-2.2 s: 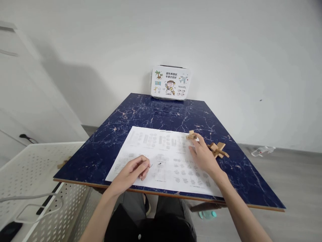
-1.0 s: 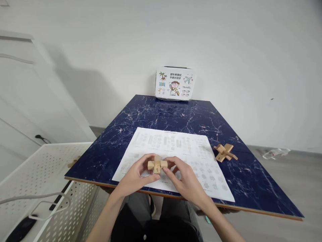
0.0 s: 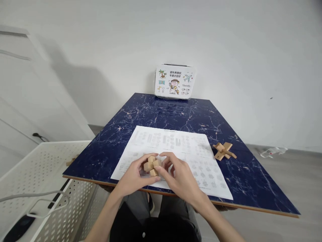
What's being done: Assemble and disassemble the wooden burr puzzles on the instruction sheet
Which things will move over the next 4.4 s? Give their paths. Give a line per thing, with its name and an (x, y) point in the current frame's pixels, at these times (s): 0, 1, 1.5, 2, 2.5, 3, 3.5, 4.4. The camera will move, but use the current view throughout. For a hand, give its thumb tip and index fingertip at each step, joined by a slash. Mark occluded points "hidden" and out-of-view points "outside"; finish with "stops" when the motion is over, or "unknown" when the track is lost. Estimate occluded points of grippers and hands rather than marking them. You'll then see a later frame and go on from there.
small light wooden burr puzzle: (152, 165) (150, 169) (146, 169) (150, 167) (147, 159) (152, 159) (159, 158) (171, 160)
light wooden notched bar: hidden hidden hidden hidden (172, 155) (177, 159) hidden hidden
left hand: (161, 177)/(158, 156) (157, 178)/(155, 175) (153, 177)/(153, 174) (150, 155)/(154, 156) (144, 152)/(149, 154) (149, 158)/(155, 154) (154, 167)/(155, 151) (174, 171)/(168, 151)
right hand: (158, 167)/(158, 159) (158, 171)/(155, 167) (154, 171)/(152, 168) (154, 168)/(148, 163) (171, 155)/(170, 153) (154, 168)/(153, 163) (164, 160)/(162, 161) (182, 167)/(177, 163)

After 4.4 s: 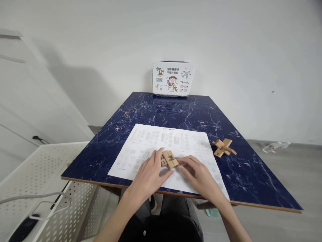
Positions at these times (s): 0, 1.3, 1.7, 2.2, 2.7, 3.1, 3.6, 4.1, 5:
small light wooden burr puzzle: (169, 159) (134, 138) (135, 137) (136, 137) (136, 139) (135, 139) (137, 137) stops
wooden cross puzzle of flat slats: (224, 147) (224, 147) (224, 147) (224, 147) (224, 147) (224, 147) (222, 146) (195, 162) (181, 166)
left hand: (173, 171)/(166, 150) (142, 143)/(136, 134) (144, 141)/(136, 134) (143, 141)/(136, 134) (142, 142)/(136, 135) (141, 142)/(135, 133) (133, 143)/(124, 131) (184, 180)/(179, 152) (191, 184)/(187, 155)
right hand: (180, 166)/(176, 162) (188, 167)/(183, 166) (188, 166)/(183, 165) (188, 167)/(183, 164) (187, 166)/(182, 165) (186, 166)/(181, 165) (231, 148)/(232, 143) (211, 160)/(206, 160) (198, 166)/(193, 165)

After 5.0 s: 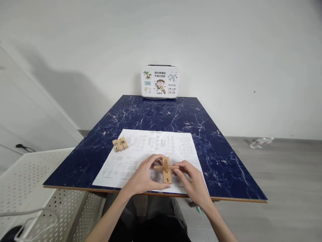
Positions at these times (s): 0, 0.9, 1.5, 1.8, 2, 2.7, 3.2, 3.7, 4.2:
wooden cross puzzle of flat slats: (166, 169) (168, 171) (165, 171) (165, 171) (165, 172) (163, 174) stops
left hand: (169, 187)/(167, 159) (168, 190)/(167, 162) (167, 188)/(166, 161) (167, 188)/(167, 161) (166, 191)/(166, 162) (163, 176)/(168, 170) (168, 192)/(167, 169) (168, 194)/(167, 172) (167, 196)/(165, 174)
right hand: (176, 169)/(172, 168) (176, 168)/(173, 167) (175, 171)/(171, 170) (175, 172)/(171, 171) (175, 173)/(171, 173) (174, 176)/(167, 173) (173, 175)/(166, 173) (173, 176)/(167, 177) (173, 178)/(166, 176)

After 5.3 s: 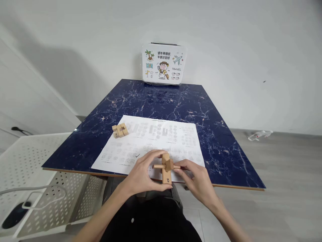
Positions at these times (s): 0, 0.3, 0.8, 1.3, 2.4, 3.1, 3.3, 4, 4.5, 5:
wooden cross puzzle of flat slats: (167, 167) (170, 166) (175, 162) (174, 161) (175, 161) (178, 160) (180, 162) (175, 165) (172, 171) (172, 164)
left hand: (169, 187)/(167, 153) (173, 184)/(170, 151) (183, 183)/(179, 149) (182, 181)/(177, 148) (182, 177)/(179, 149) (186, 181)/(182, 151) (190, 189)/(184, 152) (181, 187)/(181, 151) (178, 193)/(178, 154) (176, 184)/(170, 143)
right hand: (177, 169)/(173, 169) (182, 165)/(180, 160) (181, 158)/(181, 162) (182, 158)/(183, 163) (182, 157)/(183, 163) (185, 158)/(185, 163) (186, 158)/(184, 158) (184, 164)/(183, 164) (179, 167)/(177, 169) (180, 165)/(177, 162)

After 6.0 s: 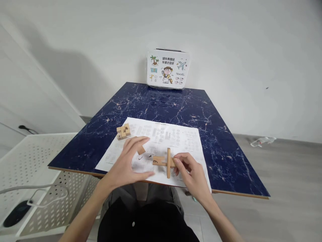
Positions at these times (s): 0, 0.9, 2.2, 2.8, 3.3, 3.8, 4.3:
flat slotted wooden slat: (141, 151) (141, 151) (116, 152) (119, 143) (119, 143) (112, 143) (112, 143)
flat slotted wooden slat: hidden (121, 153) (101, 156) (116, 148) (116, 148) (105, 148) (105, 148)
flat notched wooden slat: hidden (167, 147) (126, 152) (124, 138) (124, 138) (116, 138) (116, 138)
left hand: (154, 170)/(152, 140) (129, 163)/(123, 139) (129, 156)/(131, 149) (128, 143)/(118, 130) (128, 144)/(121, 130) (147, 168)/(141, 175) (145, 166)/(139, 174)
right hand: (176, 159)/(174, 161) (178, 148)/(178, 150) (162, 161)/(159, 162) (162, 161)/(158, 163) (165, 161)/(161, 164) (186, 157)/(183, 159) (184, 160)/(182, 161)

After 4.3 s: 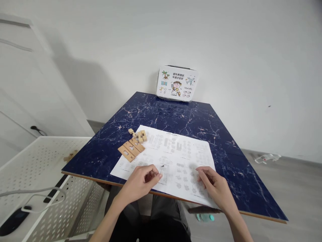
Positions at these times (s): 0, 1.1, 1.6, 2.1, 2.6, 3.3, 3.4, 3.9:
small light wooden burr puzzle: (140, 136) (140, 136) (140, 136) (140, 136) (140, 136) (143, 136) (143, 136) (160, 139)
left hand: (162, 175)/(155, 183) (162, 170)/(156, 179) (162, 169)/(156, 178) (161, 169)/(154, 178) (155, 166)/(151, 175) (152, 141)/(145, 128) (152, 140)/(145, 128) (168, 145)/(163, 132)

